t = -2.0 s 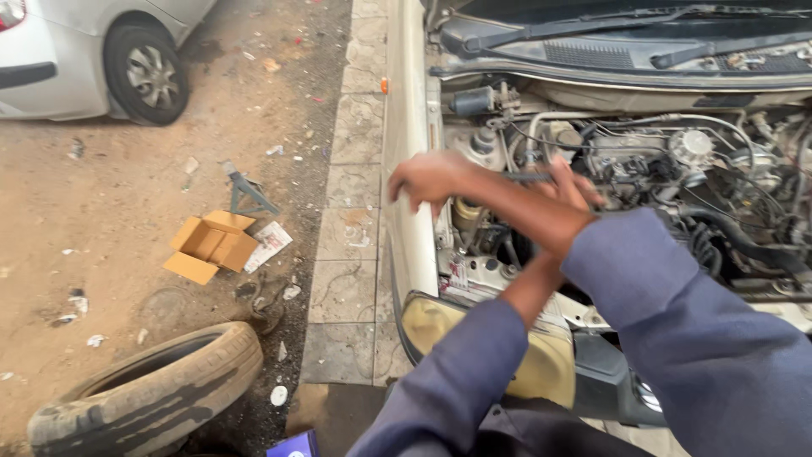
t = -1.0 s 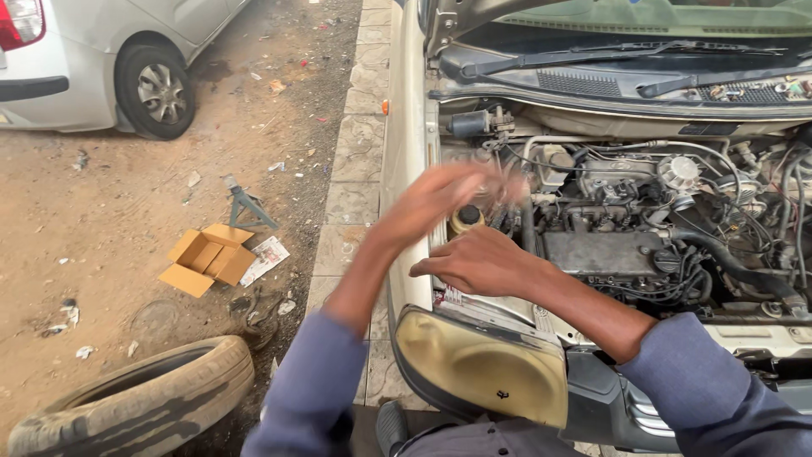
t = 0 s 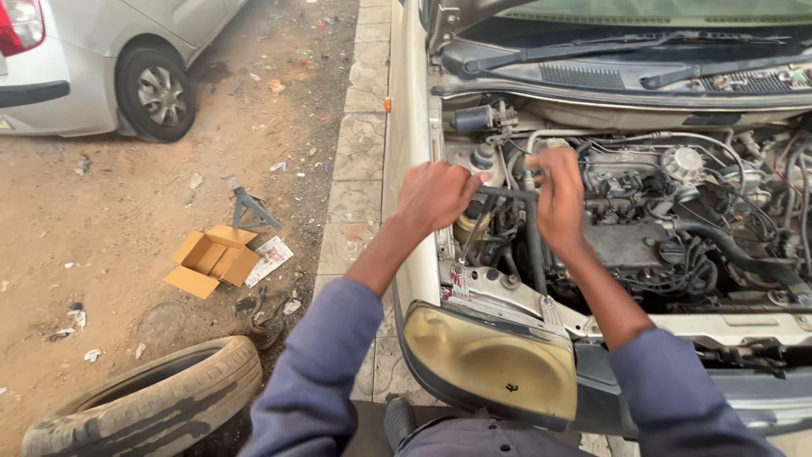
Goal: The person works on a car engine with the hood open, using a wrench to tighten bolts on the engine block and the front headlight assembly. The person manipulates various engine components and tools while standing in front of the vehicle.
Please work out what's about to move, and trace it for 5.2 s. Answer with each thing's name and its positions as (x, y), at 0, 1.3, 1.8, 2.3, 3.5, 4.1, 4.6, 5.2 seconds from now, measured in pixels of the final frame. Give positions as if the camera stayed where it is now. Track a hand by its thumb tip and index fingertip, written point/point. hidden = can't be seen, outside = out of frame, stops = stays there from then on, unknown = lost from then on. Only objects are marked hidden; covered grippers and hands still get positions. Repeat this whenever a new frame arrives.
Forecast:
black T-handle socket wrench: (495, 197) hidden hidden (490, 202) hidden hidden (477, 193) (507, 200)
left hand: (488, 174)/(457, 194) (592, 252)/(595, 257) (525, 187)/(553, 188) (509, 171)/(489, 173) (580, 208)/(573, 201) (553, 190)/(554, 192) (467, 164)/(454, 174) (549, 174)/(590, 186)
right hand: (549, 171)/(528, 165) (454, 261)/(424, 263) (453, 294)/(431, 294) (458, 260)/(438, 258) (449, 277)/(413, 265) (449, 273)/(416, 273) (532, 197)/(493, 181) (409, 241)/(395, 249)

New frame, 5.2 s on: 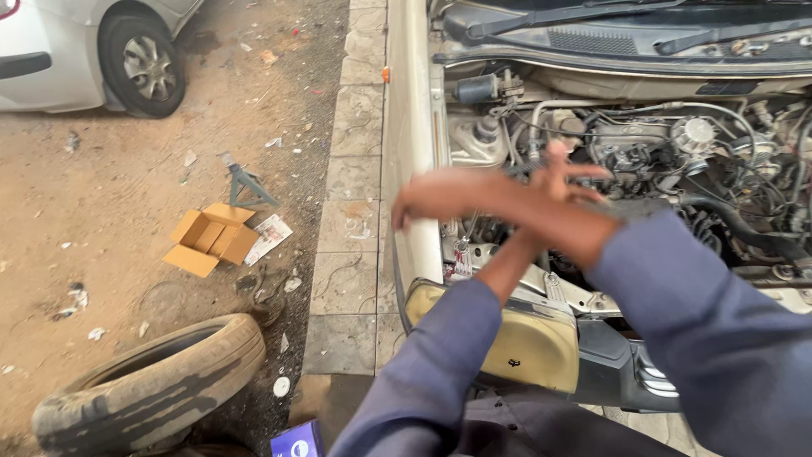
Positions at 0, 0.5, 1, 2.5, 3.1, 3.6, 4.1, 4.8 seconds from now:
black T-handle socket wrench: (511, 174) hidden hidden hidden (484, 185) (490, 185) (503, 190) (492, 168)
left hand: (555, 147)/(597, 159) (492, 377)/(511, 361) (555, 178)/(540, 180) (449, 282)/(464, 285) (527, 147)/(499, 158) (506, 218)/(502, 225) (523, 131)/(541, 141) (454, 216)/(461, 214)
right hand: (410, 217)/(396, 226) (448, 244)/(408, 245) (450, 252)/(416, 257) (443, 255)/(423, 246) (463, 243)/(435, 239) (466, 134)/(453, 118) (456, 270)/(426, 266) (527, 208)/(497, 166)

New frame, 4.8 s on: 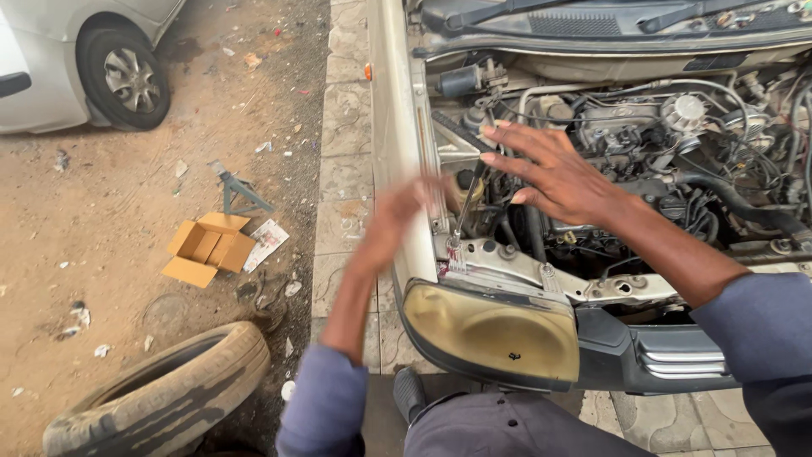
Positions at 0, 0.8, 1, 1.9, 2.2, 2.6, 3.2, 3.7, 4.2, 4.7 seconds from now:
black T-handle socket wrench: (478, 163) (504, 183) (507, 169) (499, 169) (495, 168) (514, 178) (496, 189) (479, 199) (479, 170) (501, 189)
left hand: (444, 213)/(450, 211) (540, 196)/(556, 215) (527, 150)/(552, 159) (524, 150)/(531, 116) (479, 156)/(466, 148) (550, 207)/(542, 207) (541, 298)/(553, 288) (452, 188)/(464, 142) (458, 169)/(450, 148) (553, 215)/(565, 236)
right hand: (516, 201)/(484, 160) (443, 139)/(428, 135) (415, 220)/(409, 219) (482, 246)/(443, 248) (532, 186)/(505, 161) (437, 141)/(426, 116) (479, 241)/(433, 245) (510, 221)/(482, 222) (519, 182)/(498, 156) (427, 166)/(405, 136)

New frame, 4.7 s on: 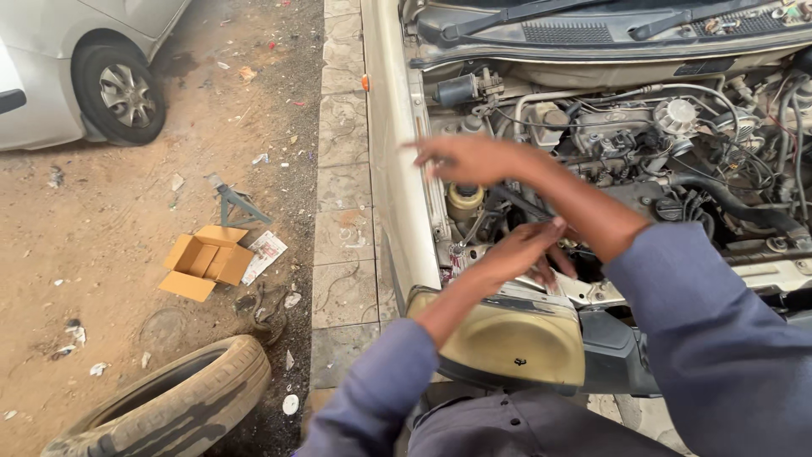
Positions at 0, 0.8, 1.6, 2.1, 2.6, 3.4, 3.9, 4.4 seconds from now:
black T-handle socket wrench: (502, 194) (467, 187) (473, 173) (469, 176) (497, 192) (498, 191) (514, 186) (533, 166)
left hand: (555, 219)/(567, 239) (445, 166)/(447, 141) (472, 180)/(470, 152) (470, 182)/(468, 162) (488, 178)/(494, 146) (485, 182)/(483, 171) (446, 152)/(447, 147) (459, 246)/(461, 229)
right hand: (428, 173)/(405, 145) (483, 247)/(456, 247) (523, 166)/(519, 137) (545, 187)/(541, 170) (498, 168)/(502, 187) (506, 183)/(503, 174) (517, 181)/(516, 158) (561, 138)/(557, 123)

